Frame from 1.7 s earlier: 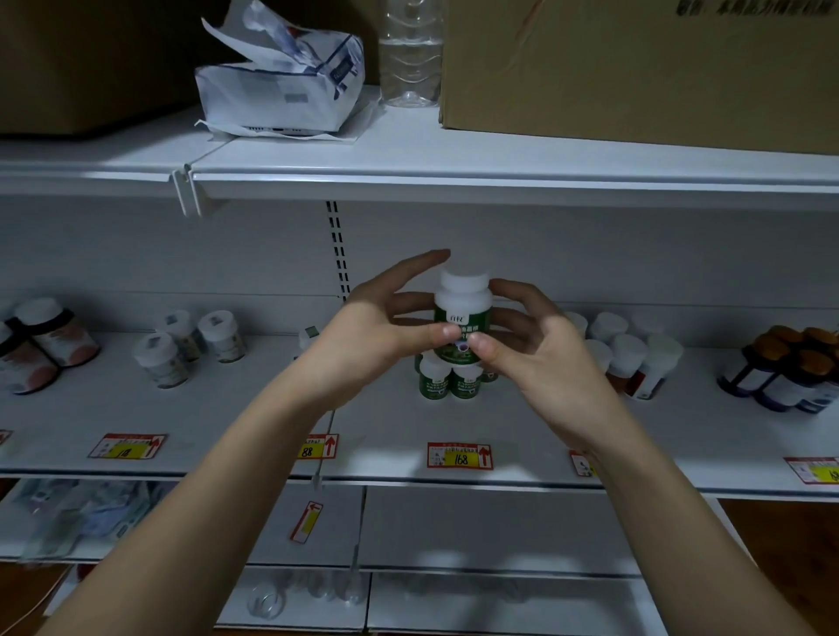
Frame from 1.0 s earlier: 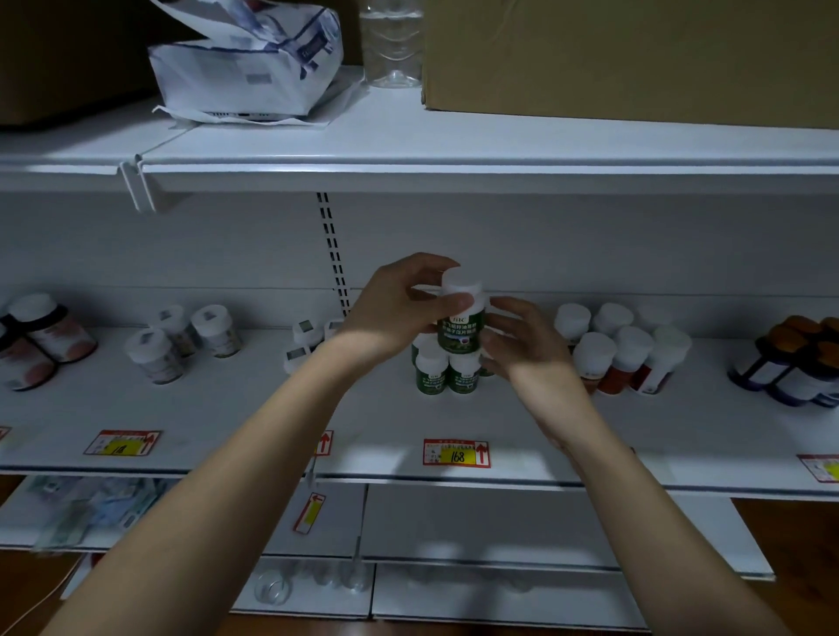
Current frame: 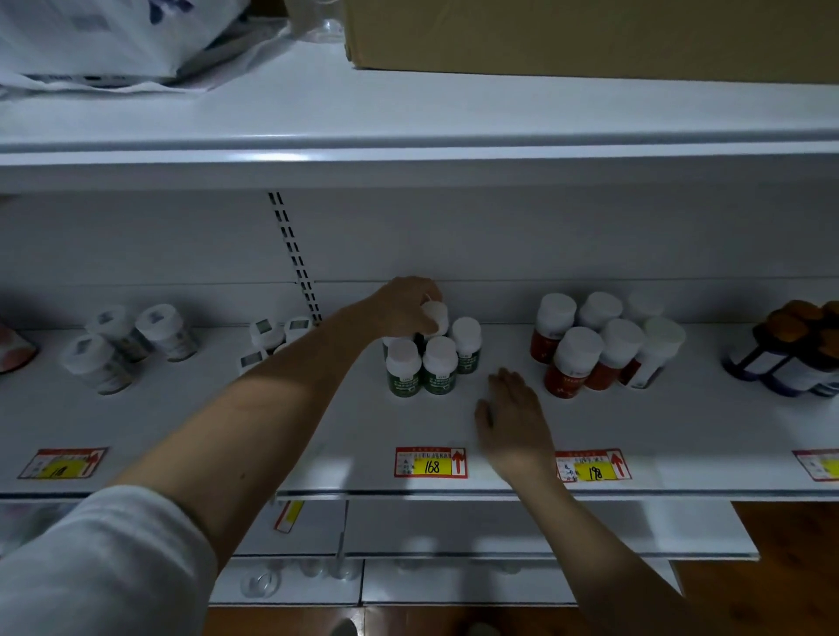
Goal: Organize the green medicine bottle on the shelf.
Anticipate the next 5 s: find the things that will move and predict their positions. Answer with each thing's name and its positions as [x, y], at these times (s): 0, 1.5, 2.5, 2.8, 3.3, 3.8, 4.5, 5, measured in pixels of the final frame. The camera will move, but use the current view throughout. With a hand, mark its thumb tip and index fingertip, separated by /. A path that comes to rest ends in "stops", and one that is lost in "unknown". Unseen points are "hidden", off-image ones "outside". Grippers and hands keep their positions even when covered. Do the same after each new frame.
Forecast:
white medicine bottle with green label: [434, 323] hidden [425, 339] stops
white medicine bottle with green label: [440, 365] [448, 356] [415, 397] [414, 403] [416, 385] [425, 379] [457, 357] [453, 338]
left hand: [432, 329]/[437, 302] [451, 353]/[449, 324] [403, 367]/[388, 349] [395, 396]/[389, 361] [386, 397]/[375, 355] [430, 393]/[414, 350] [484, 373]/[473, 334] [433, 335]/[441, 325]
right hand: [484, 402]/[493, 376] [484, 400]/[494, 374] [436, 432]/[424, 394] [419, 441]/[412, 398] [442, 410]/[407, 387] [421, 427]/[426, 375] [464, 402]/[471, 359] [468, 377]/[467, 339]

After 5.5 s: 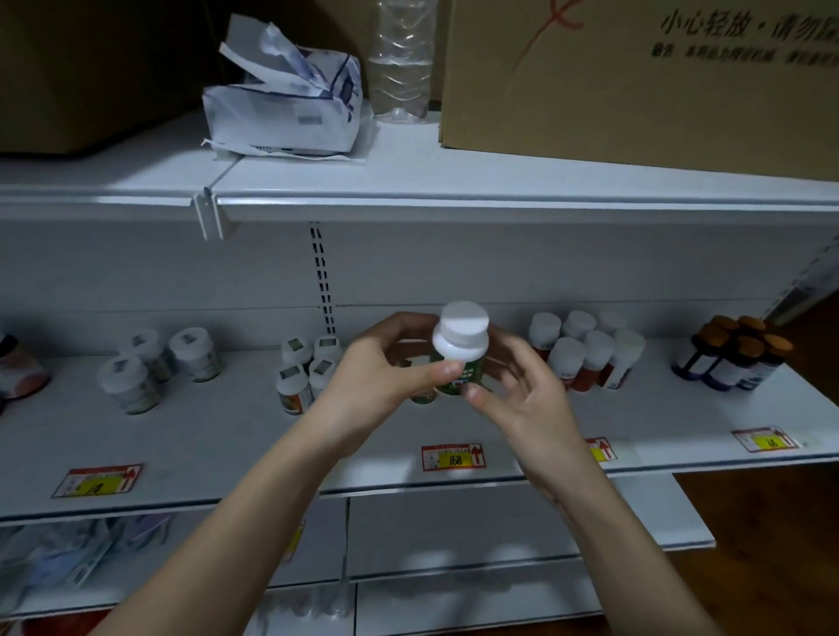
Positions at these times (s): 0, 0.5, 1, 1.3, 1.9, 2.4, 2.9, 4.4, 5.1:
white medicine bottle with green label: [459, 349] [450, 355] [462, 344] [474, 358] [482, 364] [481, 361] [465, 398] [437, 392] [437, 392]
white medicine bottle with green label: [482, 353] [482, 353] [482, 353] [482, 353] [482, 353] [482, 353] [482, 353] [484, 354] [502, 337]
left hand: [461, 370]/[450, 329] [429, 411]/[427, 340] [460, 375]/[451, 289] [495, 339]/[476, 337] [505, 353]/[491, 341] [498, 393]/[495, 327] [491, 408]/[476, 367] [480, 341]/[476, 313] [499, 331]/[486, 314]
right hand: [463, 392]/[471, 333] [439, 401]/[461, 344] [482, 389]/[501, 301] [528, 345]/[491, 330] [525, 353]/[507, 329] [514, 395]/[518, 339] [494, 420]/[486, 375] [492, 420]/[484, 399] [492, 419]/[483, 396]

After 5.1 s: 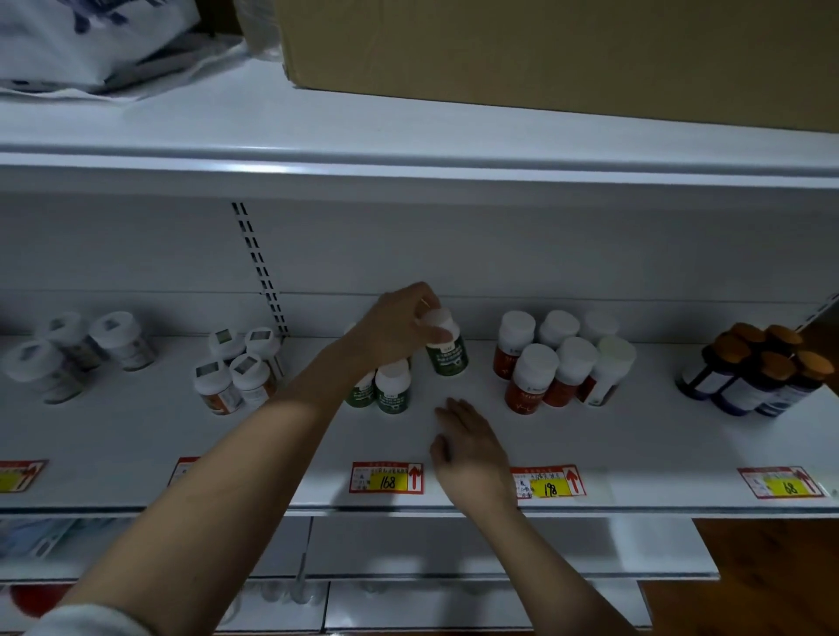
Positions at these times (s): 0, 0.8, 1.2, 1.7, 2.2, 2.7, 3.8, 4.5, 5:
white medicine bottle with green label: [444, 344] [398, 427] [398, 429] [403, 403] [391, 400] [392, 389] [392, 404] [415, 433] [404, 403]
left hand: [448, 334]/[438, 311] [404, 383]/[394, 366] [396, 398]/[377, 385] [392, 411]/[381, 349] [364, 397]/[376, 358] [352, 389]/[363, 355] [382, 406]/[397, 357] [407, 513]/[419, 393] [392, 424]/[392, 326]
right hand: [441, 434]/[437, 405] [422, 450]/[417, 401] [422, 457]/[414, 410] [429, 422]/[417, 373] [408, 465]/[432, 369] [419, 438]/[411, 390] [403, 467]/[420, 405] [418, 488]/[438, 386] [421, 457]/[444, 343]

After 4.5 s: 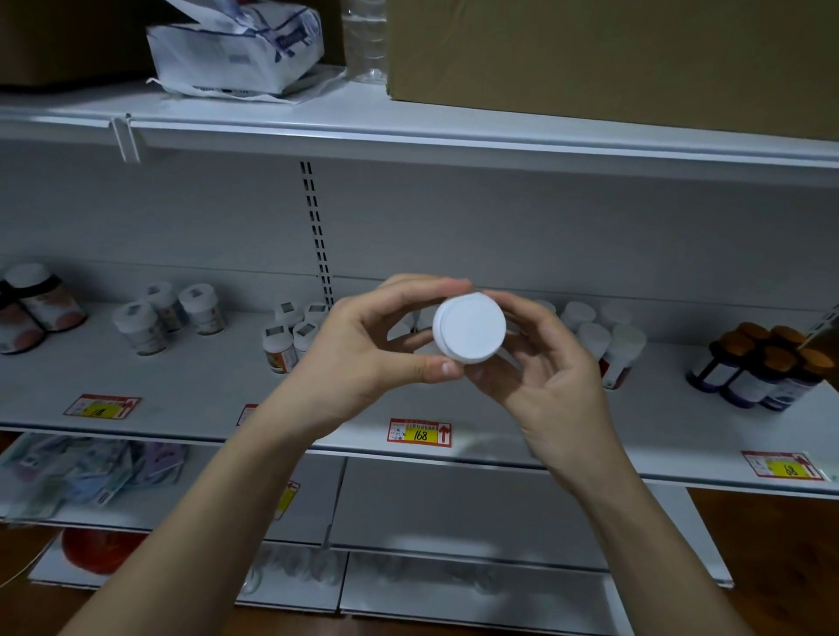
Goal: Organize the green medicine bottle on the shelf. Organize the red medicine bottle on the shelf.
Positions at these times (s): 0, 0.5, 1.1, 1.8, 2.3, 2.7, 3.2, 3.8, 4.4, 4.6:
white medicine bottle with green label: [468, 328] [458, 317] [456, 332] [444, 327] [451, 357] [463, 332] [457, 348] stops
left hand: [460, 381]/[474, 294] [450, 327]/[450, 266] [448, 275]/[448, 322] [449, 340]/[448, 274] [457, 346]/[459, 315] [464, 330]/[471, 303] [455, 339]/[463, 318] [457, 335]/[464, 318] [518, 371]/[513, 359] [553, 370]/[532, 350]
right hand: [467, 371]/[483, 303] [468, 355]/[488, 278] [483, 279]/[457, 334] [454, 359]/[459, 308] [456, 392]/[457, 349] [463, 394]/[469, 367] [463, 394]/[469, 368] [471, 379]/[475, 380] [601, 398]/[616, 417] [632, 404]/[636, 419]

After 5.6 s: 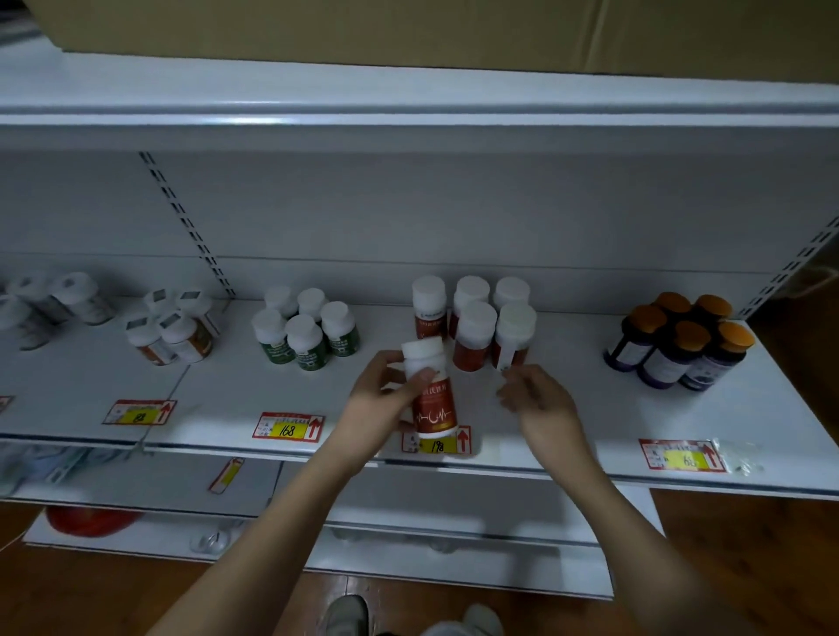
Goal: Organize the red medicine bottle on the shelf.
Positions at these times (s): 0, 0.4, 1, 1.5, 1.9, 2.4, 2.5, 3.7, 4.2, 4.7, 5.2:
white medicine bottle with red label: [430, 388] [439, 382] [444, 369] [462, 339] [472, 323] [474, 318] [476, 316] [489, 326] [463, 322] [459, 359] [445, 343]
left hand: [427, 371]/[417, 359] [445, 361]/[426, 344] [450, 366]/[429, 346] [467, 338]/[456, 318] [457, 312]/[442, 295] [489, 302]/[472, 283] [474, 297]/[462, 275] [473, 400]/[482, 283] [457, 323]/[447, 232] [451, 292]/[460, 352] [437, 313]/[435, 272]
right hand: [514, 380]/[502, 382] [459, 397]/[453, 361] [441, 396]/[459, 359] [448, 385]/[477, 334] [493, 347]/[479, 317] [456, 367]/[498, 304] [463, 351]/[501, 303] [476, 379]/[514, 296] [491, 352]/[507, 253] [495, 296]/[459, 338] [465, 329]/[469, 271]

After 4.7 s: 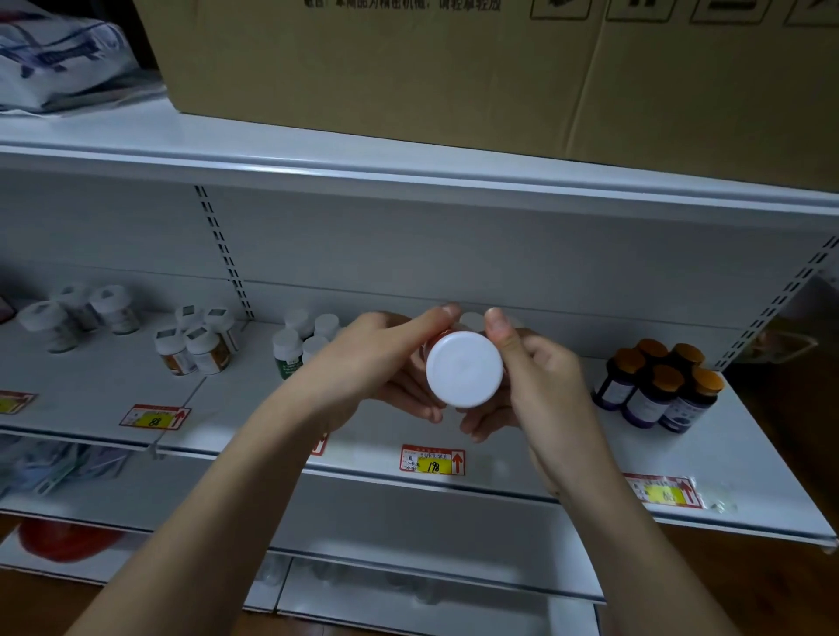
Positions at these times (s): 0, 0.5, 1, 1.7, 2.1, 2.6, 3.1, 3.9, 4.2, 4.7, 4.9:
white medicine bottle with red label: [463, 367] [452, 353] [452, 345] [431, 368] [434, 365] [437, 364] [437, 364] hidden hidden hidden hidden
white medicine bottle with red label: [433, 324] [433, 324] [433, 324] [433, 324] [433, 324] [433, 324] [433, 324] [430, 359] [435, 384] [456, 381] [459, 369]
left hand: [459, 310]/[463, 363] [448, 324]/[446, 297] [465, 371]/[454, 312] [442, 377]/[428, 348] [444, 372]/[435, 346] [422, 317]/[410, 314] [442, 318]/[434, 315] [427, 294]/[433, 313] [437, 316]/[439, 338] [476, 370]/[456, 341] [463, 351]/[443, 324]
right hand: [495, 311]/[464, 350] [471, 336]/[475, 296] [444, 383]/[470, 318] [511, 412]/[532, 392] [509, 417]/[533, 390] [510, 416]/[534, 390] [510, 416]/[534, 391] [459, 376]/[448, 349] [458, 407]/[445, 368] [456, 413]/[471, 365] [487, 391]/[459, 366]

